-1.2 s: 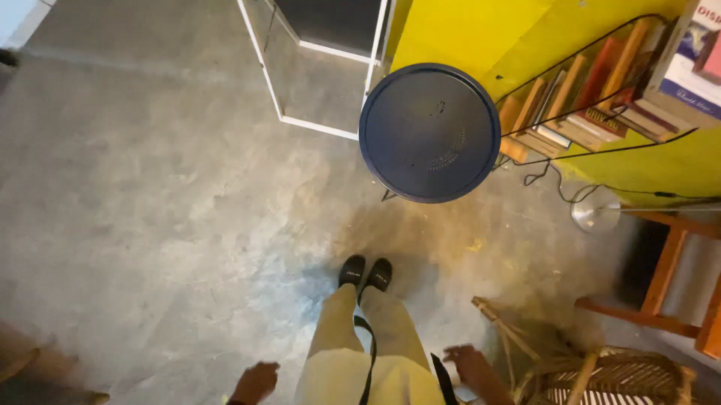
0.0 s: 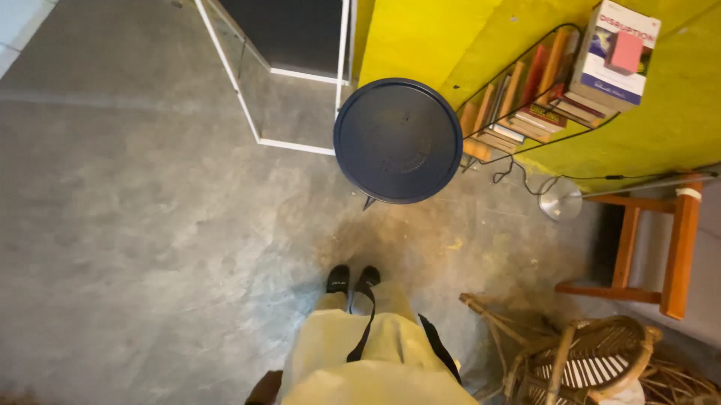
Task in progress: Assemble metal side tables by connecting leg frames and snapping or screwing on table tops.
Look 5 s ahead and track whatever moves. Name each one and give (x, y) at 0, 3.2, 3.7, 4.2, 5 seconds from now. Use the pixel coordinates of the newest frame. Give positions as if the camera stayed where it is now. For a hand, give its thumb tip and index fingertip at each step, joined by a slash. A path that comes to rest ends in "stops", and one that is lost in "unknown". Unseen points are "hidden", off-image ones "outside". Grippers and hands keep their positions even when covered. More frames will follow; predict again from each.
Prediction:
left hand: (295, 384)/(295, 375) outside outside outside outside

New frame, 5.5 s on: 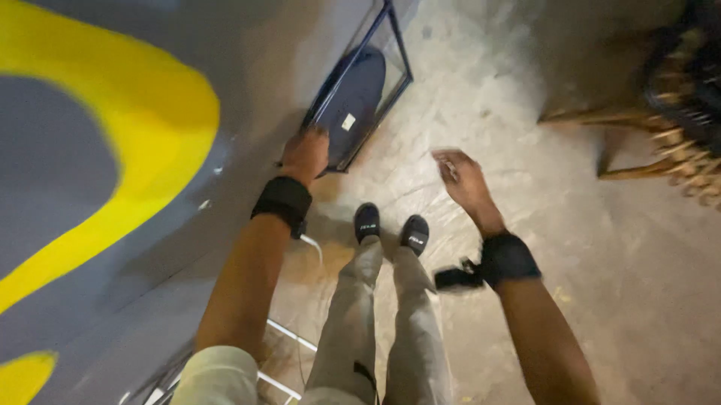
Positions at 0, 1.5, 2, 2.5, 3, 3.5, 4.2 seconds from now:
blue metal folding leg frame: (358, 90) (462, 137) (506, 168) (524, 170) (525, 170) (540, 172) (534, 170)
left hand: (320, 146)/(320, 137) (448, 171)/(450, 159) (490, 183)/(486, 168) (500, 187)/(500, 176) (493, 190)/(497, 179) (485, 170)/(506, 164) (476, 156)/(500, 155)
right hand: (441, 163)/(434, 154) (471, 140)/(478, 117) (498, 178)/(523, 141) (512, 184)/(539, 153) (507, 186)/(532, 160) (510, 198)/(527, 178) (500, 193)/(523, 174)

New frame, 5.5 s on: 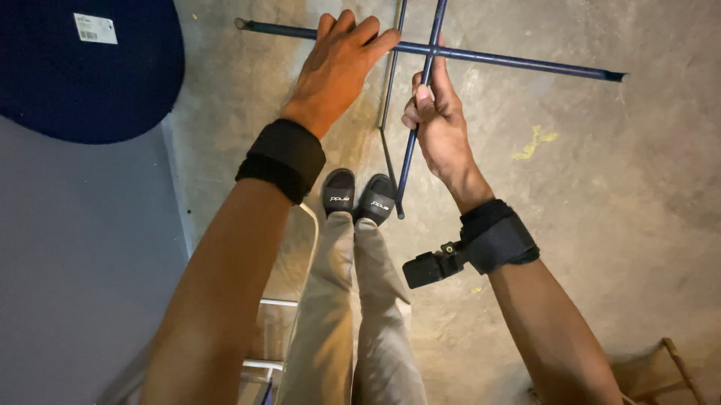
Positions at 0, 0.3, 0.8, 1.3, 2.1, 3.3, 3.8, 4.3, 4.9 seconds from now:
blue metal folding leg frame: (429, 52) (431, 50) (446, 46) stops
round blue perforated table top: (77, 43) (77, 43) (77, 43) (77, 43) (77, 43) outside outside outside outside
left hand: (360, 54)/(394, 35) (366, 51)/(397, 35) (363, 78)/(367, 24) (265, 248)/(263, 247) (245, 270)/(245, 265) (50, 10)/outside (91, 18)/outside (144, 10)/outside (167, 112)/(159, 101)
right hand: (419, 87)/(436, 41) (422, 86)/(438, 43) (453, 128)/(459, 94) (472, 263)/(467, 253) (469, 270)/(460, 264) outside outside outside outside

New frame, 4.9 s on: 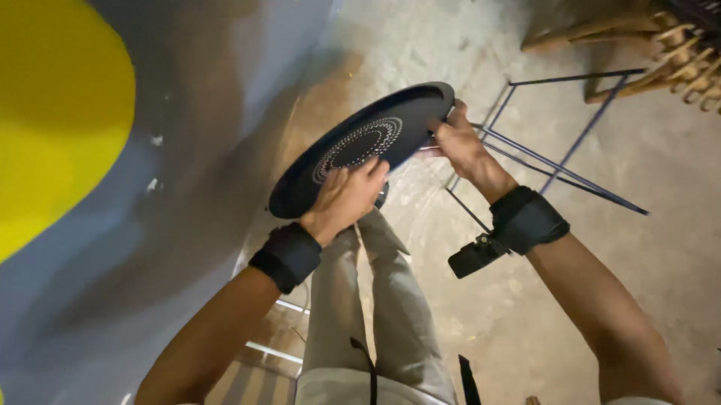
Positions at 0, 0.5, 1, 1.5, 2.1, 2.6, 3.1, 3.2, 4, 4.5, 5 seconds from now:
round blue perforated table top: (360, 150) (384, 148) (464, 141) (482, 99) (470, 93) (497, 96) (500, 100) (502, 101) (504, 103) (496, 104) (495, 105)
left hand: (381, 181)/(378, 172) (431, 216)/(437, 208) (463, 233)/(472, 232) (416, 180)/(407, 148) (405, 158)/(422, 150) (450, 165)/(451, 159) (450, 160)/(451, 147) (450, 162)/(449, 148) (446, 172)/(443, 162) (444, 165)/(443, 159) (452, 187)/(449, 168)
right hand: (425, 118)/(440, 102) (475, 163)/(486, 146) (538, 205)/(528, 190) (507, 187)/(507, 170) (487, 170)/(488, 156) (487, 173)/(489, 160) (481, 176)/(473, 173) (484, 177)/(480, 168) (480, 184)/(478, 181) (483, 183)/(471, 183) (480, 182)/(472, 181)

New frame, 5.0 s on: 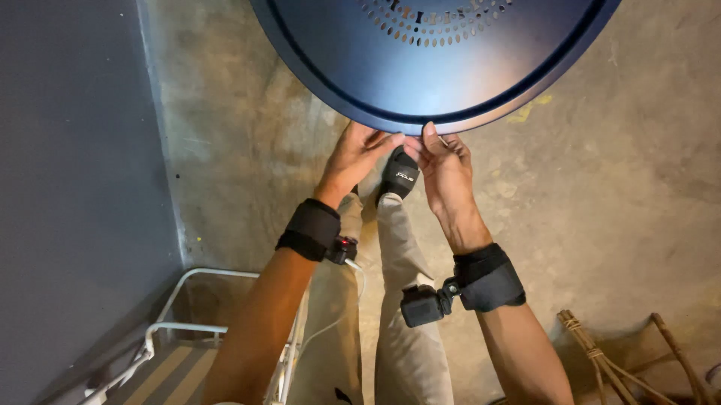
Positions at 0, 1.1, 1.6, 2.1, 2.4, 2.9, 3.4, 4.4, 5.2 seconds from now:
round blue perforated table top: (435, 6) (432, 10) (434, 10) (429, 15) (431, 18) (435, 14) (433, 19) (428, 18) (429, 46)
left hand: (399, 136)/(394, 110) (394, 147)/(395, 141) (399, 153)/(391, 125) (394, 139)/(385, 145) (390, 136)/(385, 136) (392, 135)/(395, 139) (392, 143)/(392, 140) (399, 139)/(382, 162) (404, 140)/(398, 144)
right hand: (432, 125)/(423, 124) (421, 133)/(410, 130) (436, 130)/(424, 129) (420, 137)/(416, 137) (419, 136)/(418, 140) (415, 138)/(413, 137) (411, 139)/(406, 140) (413, 137)/(407, 136) (414, 136)/(414, 131)

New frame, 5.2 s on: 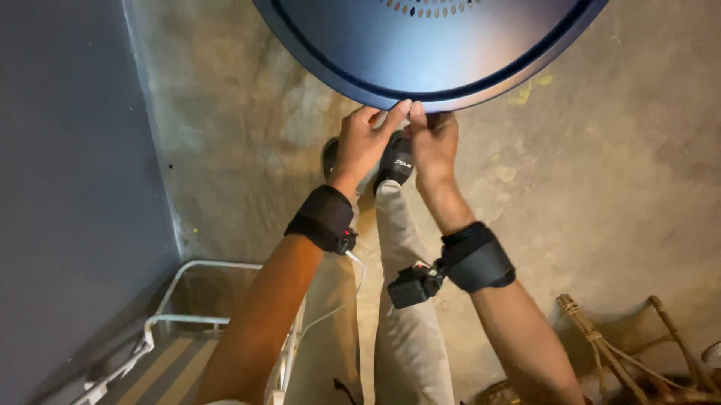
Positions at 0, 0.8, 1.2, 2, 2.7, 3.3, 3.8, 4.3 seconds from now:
round blue perforated table top: (430, 2) (415, 11) (423, 10) (433, 15) (431, 31) (433, 15) (429, 23) (440, 33)
left hand: (405, 105)/(399, 112) (387, 107)/(375, 72) (372, 102)/(383, 80) (387, 118)/(415, 89) (397, 112)/(423, 86) (389, 112)/(424, 86) (390, 104)/(422, 81) (395, 119)/(422, 89)
right hand: (416, 103)/(416, 99) (398, 111)/(393, 87) (401, 113)/(396, 90) (400, 111)/(396, 116) (405, 105)/(400, 95) (404, 115)/(407, 97) (406, 111)/(397, 104) (409, 112)/(405, 98)

